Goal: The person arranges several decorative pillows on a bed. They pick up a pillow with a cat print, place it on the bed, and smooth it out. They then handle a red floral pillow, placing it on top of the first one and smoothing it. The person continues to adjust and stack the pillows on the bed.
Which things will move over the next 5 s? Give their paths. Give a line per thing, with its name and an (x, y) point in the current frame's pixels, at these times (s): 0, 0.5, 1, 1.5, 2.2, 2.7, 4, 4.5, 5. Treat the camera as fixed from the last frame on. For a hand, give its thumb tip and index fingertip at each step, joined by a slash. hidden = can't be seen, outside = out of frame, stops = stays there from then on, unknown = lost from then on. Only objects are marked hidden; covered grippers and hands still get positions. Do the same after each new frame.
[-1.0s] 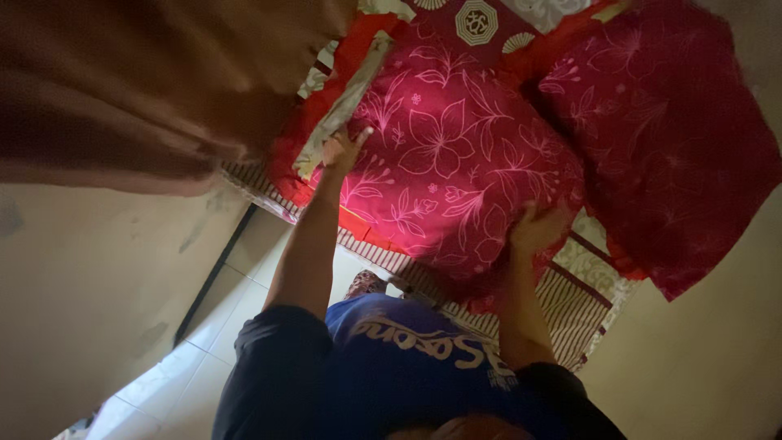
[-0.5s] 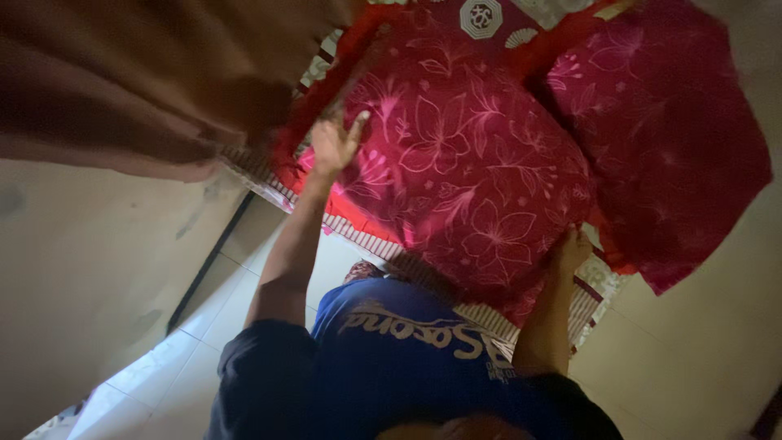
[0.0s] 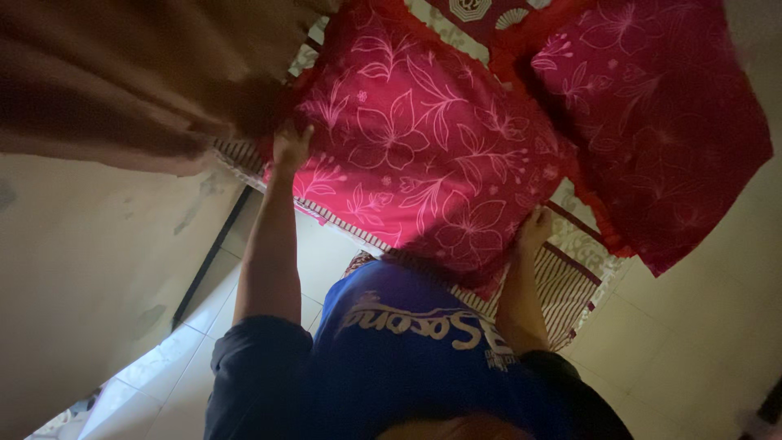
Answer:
red floral pillow with ruffled edge: (422, 153) (434, 169) (439, 176) (421, 176) (414, 158) (421, 169) (379, 152) (362, 155) (363, 159)
left hand: (318, 122)/(298, 107) (343, 135)/(318, 105) (354, 150)/(327, 137) (342, 148)/(311, 133) (319, 117)/(290, 82) (339, 123)/(320, 96) (257, 80)/(230, 65) (354, 136)/(342, 103) (317, 145)/(303, 112)
right hand: (540, 198)/(533, 203) (555, 225)/(529, 213) (547, 229)/(514, 214) (526, 218)/(495, 206) (518, 217)/(489, 204) (517, 218)/(489, 205) (491, 207)/(491, 199) (392, 180)/(403, 150) (422, 174)/(445, 146)

